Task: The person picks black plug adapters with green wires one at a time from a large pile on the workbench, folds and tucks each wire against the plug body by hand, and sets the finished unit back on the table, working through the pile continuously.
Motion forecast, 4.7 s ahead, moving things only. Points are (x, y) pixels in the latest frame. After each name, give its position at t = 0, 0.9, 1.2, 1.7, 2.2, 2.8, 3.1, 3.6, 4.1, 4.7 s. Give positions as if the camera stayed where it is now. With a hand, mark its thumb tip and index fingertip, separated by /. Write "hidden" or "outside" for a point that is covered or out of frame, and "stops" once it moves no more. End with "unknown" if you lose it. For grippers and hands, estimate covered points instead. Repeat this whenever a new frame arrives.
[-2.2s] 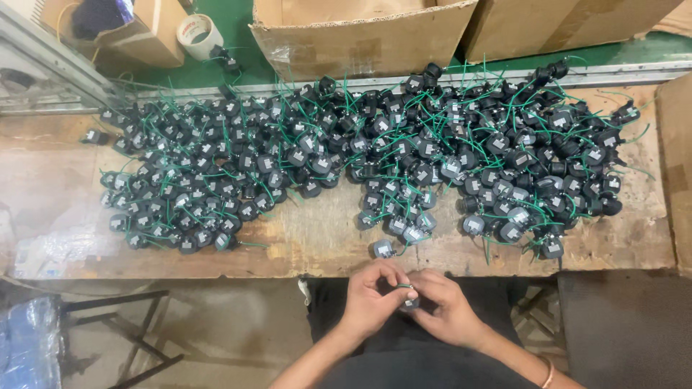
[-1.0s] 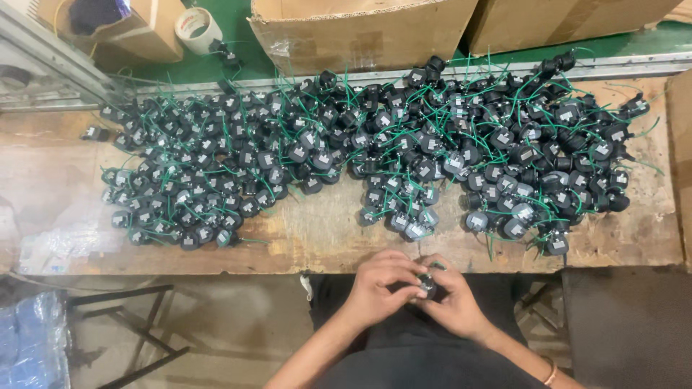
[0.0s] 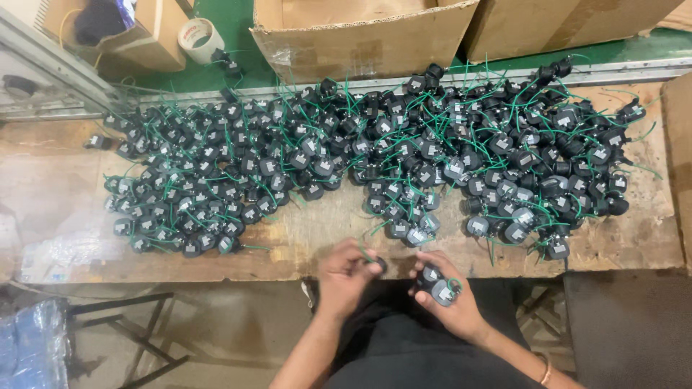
black plug adapter with green wire: (428, 277) (429, 290) (429, 294) (422, 281) hidden hidden hidden hidden hidden hidden
black plug adapter with green wire: (443, 293) (447, 306) (464, 286) (460, 282) (456, 288) (469, 288) (473, 281) (461, 294) (466, 284) hidden
black plug adapter with green wire: (376, 266) (421, 299) (444, 274) (443, 265) (440, 274) (455, 280) (458, 267) (451, 275) (450, 271) hidden
black plug adapter with green wire: (395, 212) (395, 212) (395, 212) (372, 268) (417, 286) (430, 289) (432, 262) (428, 264) (427, 270) hidden
black plug adapter with green wire: (376, 203) (376, 203) (376, 203) (376, 203) (376, 203) (351, 206) (381, 264) (422, 285) (427, 292) (443, 284)
black plug adapter with green wire: hidden hidden hidden (373, 190) (373, 190) (373, 190) (373, 190) (373, 190) (371, 189) (415, 284)
left hand: (379, 267)/(375, 256) (366, 251)/(357, 255) (378, 214)/(374, 204) (367, 250)/(366, 246) (412, 283)/(405, 279) (338, 208)/(340, 198) (372, 244)/(367, 233) (417, 283)/(406, 276) (370, 215)/(382, 200) (405, 258)/(410, 248)
right hand: (416, 298)/(416, 266) (420, 316)/(422, 286) (446, 293)/(433, 266) (436, 289)/(433, 259) (427, 296)/(427, 271) (448, 298)/(439, 272) (449, 285)/(446, 254) (426, 302)/(441, 264) (447, 292)/(438, 256) (432, 292)/(422, 246)

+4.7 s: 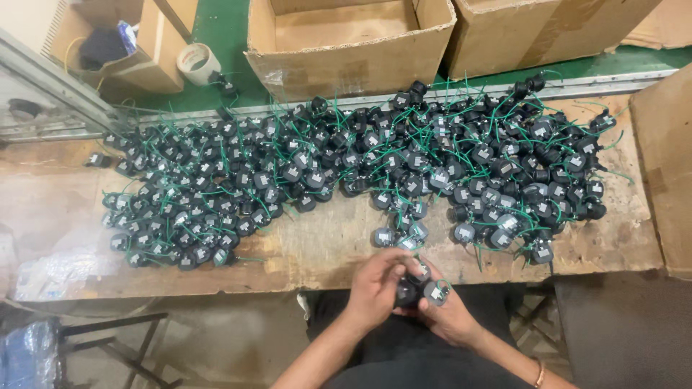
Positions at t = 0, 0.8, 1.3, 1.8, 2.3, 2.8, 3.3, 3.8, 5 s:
black plug adapter with green wire: (408, 292) (423, 278) hidden hidden hidden hidden hidden hidden hidden
black plug adapter with green wire: (383, 238) (383, 238) (385, 238) (366, 243) (418, 300) (416, 306) (429, 294) (430, 305) hidden
black plug adapter with green wire: (407, 244) (407, 244) (407, 244) (407, 244) (407, 244) (407, 244) (364, 244) (418, 301) (418, 305)
left hand: (397, 267)/(401, 257) (423, 290)/(408, 281) (389, 257)/(394, 231) (360, 246)/(359, 244) (418, 288)/(425, 281) (401, 272)/(392, 273) (379, 244)/(371, 230) (416, 288)/(420, 282) (387, 211)/(391, 203)
right hand: (425, 300)/(415, 255) (417, 304)/(430, 258) unknown

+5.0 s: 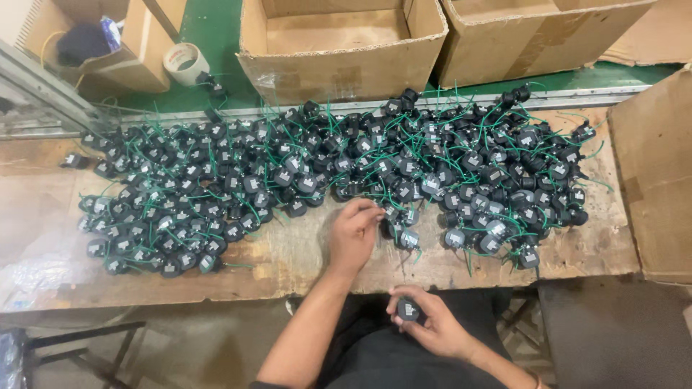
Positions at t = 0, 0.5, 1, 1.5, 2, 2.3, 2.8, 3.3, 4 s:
black plug adapter with green wire: (389, 213) (405, 304) (412, 300) (444, 300) (431, 315) (432, 312) (458, 296) (444, 304) (468, 296)
black plug adapter with green wire: (374, 205) (346, 221) (346, 221) (348, 255) (410, 308) (412, 300) (436, 285) (429, 288) (453, 283)
black plug adapter with green wire: (390, 228) (390, 228) (390, 228) (390, 228) (390, 228) (390, 228) (381, 234) (415, 299) (435, 289)
left hand: (377, 216)/(381, 208) (399, 286)/(404, 282) (380, 263)/(371, 261) (368, 258)/(352, 236) (406, 296)/(416, 285) (401, 301)/(394, 293) (389, 257)/(386, 249) (413, 288)/(415, 282) (393, 262)/(412, 251)
right hand: (402, 322)/(392, 296) (394, 318)/(395, 289) (398, 317)/(400, 296) (413, 304)/(422, 288) (401, 323)/(402, 299) (403, 319)/(401, 292) (443, 300)/(430, 269) (426, 306)/(417, 269) (450, 294)/(440, 269)

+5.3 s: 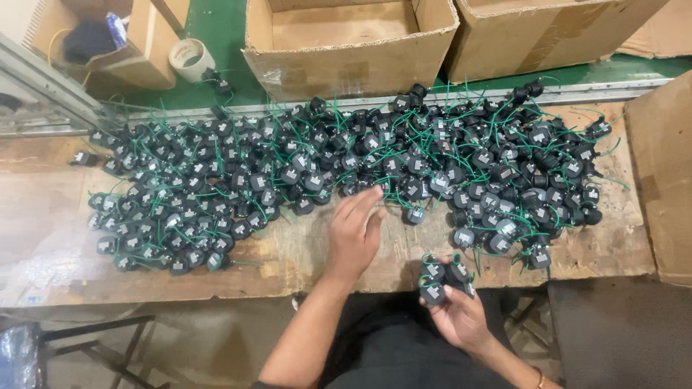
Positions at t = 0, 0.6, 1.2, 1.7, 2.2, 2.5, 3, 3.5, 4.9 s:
black plug adapter with green wire: (432, 293) (445, 296) (443, 302) hidden hidden hidden hidden hidden hidden
black plug adapter with green wire: (368, 190) (419, 296) (426, 283) hidden hidden hidden hidden hidden hidden
black plug adapter with green wire: (348, 189) (348, 189) (348, 189) (348, 189) (385, 254) (409, 296) (407, 300) (413, 300) (421, 293)
black plug adapter with green wire: hidden (381, 195) (381, 195) (381, 195) (381, 195) (381, 195) (381, 195) (380, 197) (379, 217)
left hand: (383, 214)/(380, 198) (410, 279)/(414, 269) (423, 288)/(407, 287) (364, 230)/(351, 203) (353, 235)/(354, 225) (401, 282)/(404, 275) (414, 292)/(402, 284) (369, 209)/(374, 199) (374, 212)/(384, 203)
right hand: (445, 288)/(444, 255) (431, 297)/(425, 253) (413, 308)/(421, 263) unknown

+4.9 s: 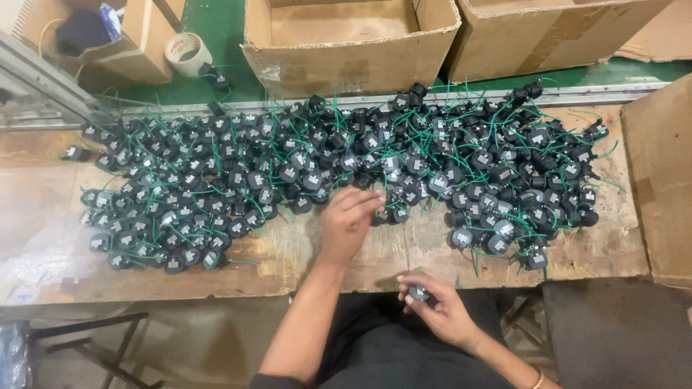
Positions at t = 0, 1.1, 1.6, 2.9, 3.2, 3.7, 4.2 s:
black plug adapter with green wire: (377, 216) (405, 309) (402, 315) (427, 303) (435, 307) (453, 270) (441, 249)
black plug adapter with green wire: (399, 214) (344, 232) (344, 232) (409, 288) (412, 298) (437, 256) (429, 235)
left hand: (372, 211)/(382, 202) (406, 293)/(411, 282) (394, 305)/(390, 303) (409, 294)/(397, 287) (404, 260)/(399, 253) (371, 220)/(385, 208) (374, 230)/(378, 224)
right hand: (409, 299)/(400, 279) (395, 324)/(395, 298) (394, 325)/(396, 306) (399, 306)/(401, 283) (403, 312)/(402, 287) (436, 269)/(426, 244) (422, 250)/(414, 224)

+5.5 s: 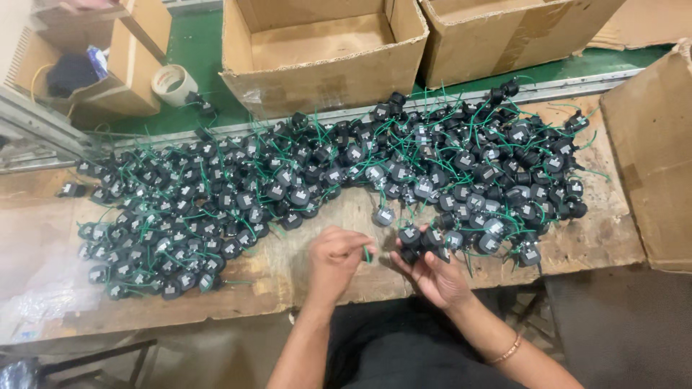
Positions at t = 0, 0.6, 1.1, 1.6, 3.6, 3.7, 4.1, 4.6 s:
black plug adapter with green wire: (367, 255) (409, 262) (414, 264) (396, 269) hidden hidden hidden hidden
black plug adapter with green wire: (383, 216) (383, 216) (383, 216) (366, 226) hidden hidden hidden hidden
bunch of black plug adapters: hidden hidden (181, 263) (181, 263) (180, 262) (179, 264) (190, 255) (298, 238)
left hand: (362, 246)/(370, 240) (397, 265)/(403, 252) (383, 218)/(373, 224) (362, 226)/(360, 218) (197, 247)/(159, 247) (199, 242)/(162, 247) (210, 236)/(172, 246) (316, 228)/(281, 218)
right hand: (425, 252)/(419, 225) (417, 259)/(416, 228) (424, 260)/(418, 226) (411, 266)/(405, 223) unknown

